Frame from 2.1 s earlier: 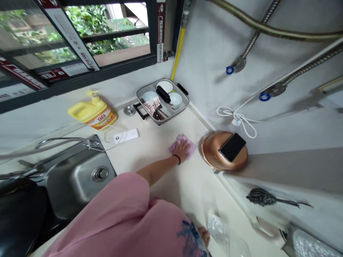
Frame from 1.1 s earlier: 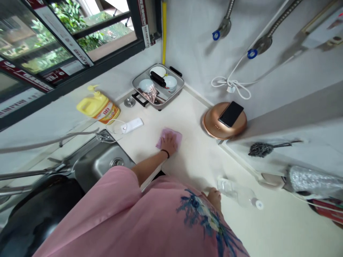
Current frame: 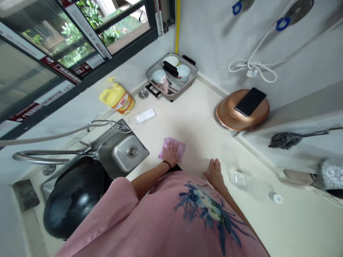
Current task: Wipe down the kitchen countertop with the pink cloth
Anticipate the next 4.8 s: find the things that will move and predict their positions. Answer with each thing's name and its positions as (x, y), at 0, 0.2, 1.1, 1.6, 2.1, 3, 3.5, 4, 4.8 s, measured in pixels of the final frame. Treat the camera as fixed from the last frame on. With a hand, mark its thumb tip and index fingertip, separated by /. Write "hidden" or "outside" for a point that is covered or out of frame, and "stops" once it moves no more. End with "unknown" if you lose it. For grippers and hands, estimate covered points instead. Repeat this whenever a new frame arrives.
pink cloth: (172, 149) (193, 153) (151, 168) (205, 153) (214, 120) (225, 141) (188, 126) (226, 175) (249, 150)
left hand: (180, 154)/(177, 144) (199, 161)/(202, 151) (155, 170)/(154, 161) (202, 163)/(207, 156) (209, 132)/(211, 124) (215, 153)/(222, 147) (180, 127)/(177, 119) (210, 180)/(219, 175) (228, 151)/(233, 143)
right hand: (206, 172)/(212, 160) (206, 172)/(212, 160) (207, 173)/(212, 160) (209, 174)/(214, 164) (211, 185)/(219, 172) (208, 185)/(218, 172) (210, 183)/(217, 173) (235, 214)/(246, 217) (231, 207)/(247, 218)

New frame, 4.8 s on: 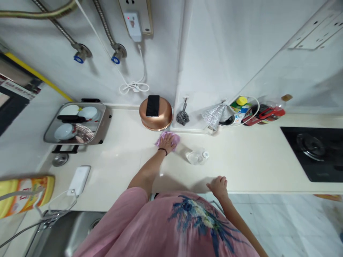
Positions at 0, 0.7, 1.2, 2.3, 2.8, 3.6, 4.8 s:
pink cloth: (168, 141) (175, 172) (124, 170) (128, 166) (128, 166) (178, 173) (179, 142)
white power bank with cable: (79, 181) (79, 181) (79, 181) (103, 169) (135, 151) stops
left hand: (175, 144)/(174, 136) (186, 177)/(186, 166) (141, 164)/(133, 160) (110, 168)/(99, 169) (140, 155)/(135, 148) (182, 179)/(182, 167) (179, 147)/(178, 137)

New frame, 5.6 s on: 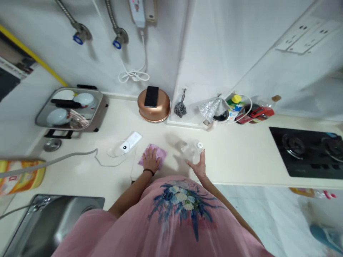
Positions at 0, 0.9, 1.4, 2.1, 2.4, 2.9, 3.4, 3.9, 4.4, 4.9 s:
pink cloth: (153, 156) (149, 157) (158, 152) (193, 134) (181, 132) (202, 135) (198, 137) (181, 151) (204, 159) (156, 163)
clear plastic bottle with white cap: (191, 149) (192, 157) (221, 156) (228, 159) stops
left hand: (158, 159)/(154, 149) (159, 159)/(155, 149) (162, 153)/(156, 145) (192, 140)/(193, 133) (177, 137)/(175, 129) (198, 142)/(196, 133) (191, 144)/(191, 136) (170, 153)/(167, 146) (195, 165)/(198, 157) (149, 166)/(150, 158)
right hand: (187, 160)/(202, 150) (193, 164)/(195, 152) (216, 159)/(227, 155) (211, 178)/(219, 174) (212, 178)/(219, 174) stops

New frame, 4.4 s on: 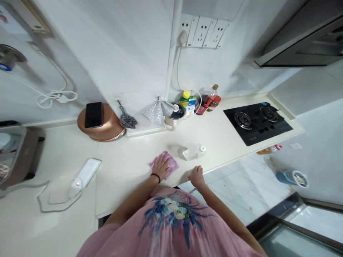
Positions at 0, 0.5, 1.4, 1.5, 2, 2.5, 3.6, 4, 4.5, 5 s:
pink cloth: (164, 164) (113, 189) (132, 185) (113, 194) (165, 169) (135, 153) (141, 153) (138, 178) (170, 155) (131, 158)
left hand: (169, 168)/(170, 159) (120, 190)/(120, 180) (136, 187)/(139, 176) (121, 193)/(122, 182) (169, 174)/(172, 164) (141, 153)/(138, 146) (146, 152)/(142, 146) (143, 176)/(139, 168) (174, 159)/(175, 150) (136, 156)/(131, 150)

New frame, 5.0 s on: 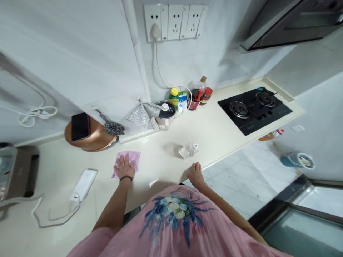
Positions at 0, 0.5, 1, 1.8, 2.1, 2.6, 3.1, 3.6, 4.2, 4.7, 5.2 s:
pink cloth: (126, 163) (140, 175) (158, 153) (136, 178) (164, 165) (120, 175) (148, 172) (127, 175) (115, 182) (146, 163) (156, 149)
clear plastic bottle with white cap: (189, 150) (189, 150) (189, 150) (189, 150) (189, 150) (189, 150) (189, 150) (188, 147) (168, 171) (192, 147) (195, 148)
left hand: (132, 161)/(127, 156) (146, 173)/(141, 166) (163, 155)/(162, 147) (142, 176)/(137, 169) (168, 168)/(168, 159) (126, 171)/(121, 166) (152, 173)/(150, 165) (134, 176)/(130, 168) (121, 180)/(115, 174) (153, 163)/(148, 156) (162, 151)/(161, 143)
right hand: (189, 175)/(194, 164) (189, 176)/(193, 164) (188, 176)/(194, 164) (188, 176)/(193, 164) (188, 176)/(194, 164) (188, 175)/(194, 163) (187, 156)/(201, 148) (186, 150)/(192, 140) (164, 170)/(164, 168) (189, 154)/(197, 144) (193, 164)/(201, 159)

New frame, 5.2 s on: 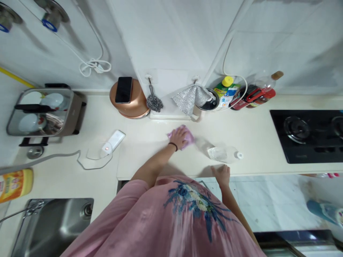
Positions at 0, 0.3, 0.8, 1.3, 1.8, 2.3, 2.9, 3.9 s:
pink cloth: (181, 136) (166, 131) (194, 138) (145, 130) (175, 144) (169, 149) (130, 156) (176, 161)
left hand: (185, 141)/(186, 133) (172, 133)/(169, 124) (197, 143)/(201, 135) (151, 131)/(148, 124) (180, 148)/(178, 140) (174, 154)/(175, 145) (135, 158)/(134, 150) (180, 167)/(184, 158)

